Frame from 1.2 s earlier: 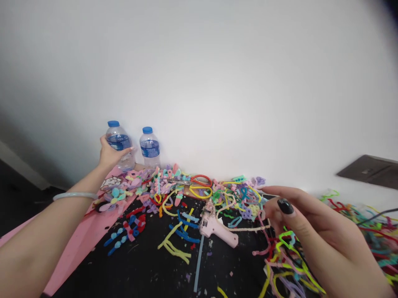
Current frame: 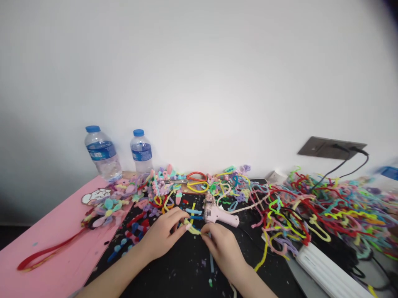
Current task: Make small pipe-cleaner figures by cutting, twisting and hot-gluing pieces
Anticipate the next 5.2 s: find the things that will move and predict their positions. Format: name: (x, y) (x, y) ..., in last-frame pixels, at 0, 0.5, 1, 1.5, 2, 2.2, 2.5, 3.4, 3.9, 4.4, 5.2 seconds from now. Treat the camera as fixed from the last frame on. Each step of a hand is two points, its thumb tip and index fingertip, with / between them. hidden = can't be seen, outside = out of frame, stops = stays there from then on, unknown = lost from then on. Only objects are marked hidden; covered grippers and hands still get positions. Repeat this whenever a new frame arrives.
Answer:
pale yellow pipe-cleaner figure: (192, 228) (193, 227) (194, 222) (192, 225) (196, 232) (196, 231) (194, 227) (186, 218) (184, 215) (184, 211) (184, 210)
left hand: (187, 223)/(190, 223) (187, 223)/(190, 224) (190, 222)/(187, 229) (190, 223)/(191, 233) (193, 235)/(191, 245) (193, 231)/(191, 241) (192, 225)/(191, 234) (184, 213)/(184, 220) (180, 210)/(181, 216) stops
right hand: (206, 236)/(201, 239) (208, 233)/(204, 235) (210, 227)/(208, 229) (208, 229)/(206, 232) (214, 225)/(214, 234) (213, 226)/(214, 237) (211, 228)/(213, 239) (221, 219)/(215, 210) (221, 217)/(219, 210) (234, 209)/(233, 199) (228, 218)/(223, 207)

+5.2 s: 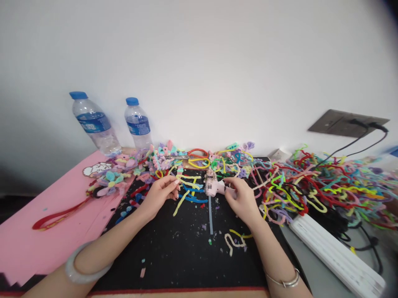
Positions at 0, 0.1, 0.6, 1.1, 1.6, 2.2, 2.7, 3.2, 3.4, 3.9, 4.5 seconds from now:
pale yellow pipe-cleaner figure: (185, 183) (185, 183) (184, 181) (184, 186) (184, 185) (191, 209) (189, 213) (190, 212) (188, 203) (188, 191) (192, 196)
pink hot glue gun: (215, 186) (215, 187) (235, 174) (240, 177) (244, 179) (232, 189) (235, 185) (242, 181) (257, 177) (245, 181) (220, 192)
left hand: (180, 181)/(181, 186) (180, 182)/(181, 186) (179, 180)/(179, 185) (181, 184)/(181, 186) (180, 184)/(180, 184) (190, 202)/(193, 201) (190, 206)/(191, 206) (189, 204)/(193, 204) (188, 198)/(188, 201) (185, 187)/(187, 188) (189, 193)/(189, 198)
right hand: (229, 191)/(225, 181) (226, 195)/(222, 181) (230, 184)/(229, 182) (232, 183)/(230, 185) (236, 179)/(235, 184) (228, 193)/(221, 188) (233, 188)/(221, 188) (241, 182)/(230, 182) (253, 174)/(248, 172) (237, 184)/(232, 187) (216, 196)/(215, 203)

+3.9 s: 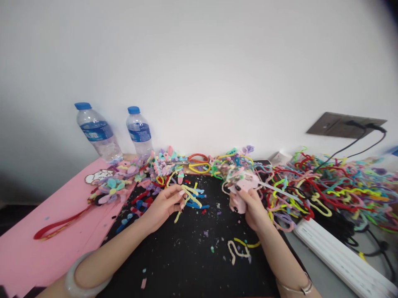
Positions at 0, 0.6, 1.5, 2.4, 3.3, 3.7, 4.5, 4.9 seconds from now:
pale yellow pipe-cleaner figure: (188, 197) (193, 201) (193, 200) (192, 198) (196, 205) stops
pink hot glue gun: (244, 185) (221, 197) stops
left hand: (185, 192)/(187, 194) (190, 199)/(190, 203) (188, 199)/(186, 206) (186, 197)/(185, 202) (189, 201)/(187, 207) stops
right hand: (237, 188)/(233, 192) (217, 201)/(216, 209) stops

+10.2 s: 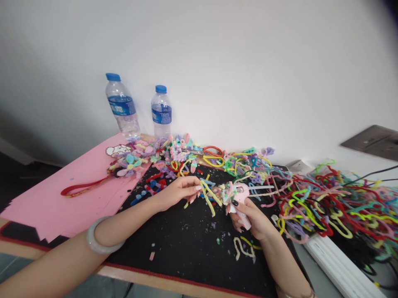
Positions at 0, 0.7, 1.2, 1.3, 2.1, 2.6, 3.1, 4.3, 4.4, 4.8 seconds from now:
pale yellow pipe-cleaner figure: (207, 192) (207, 192) (208, 196) (208, 196) (209, 201) (209, 202) (209, 199) (207, 196) stops

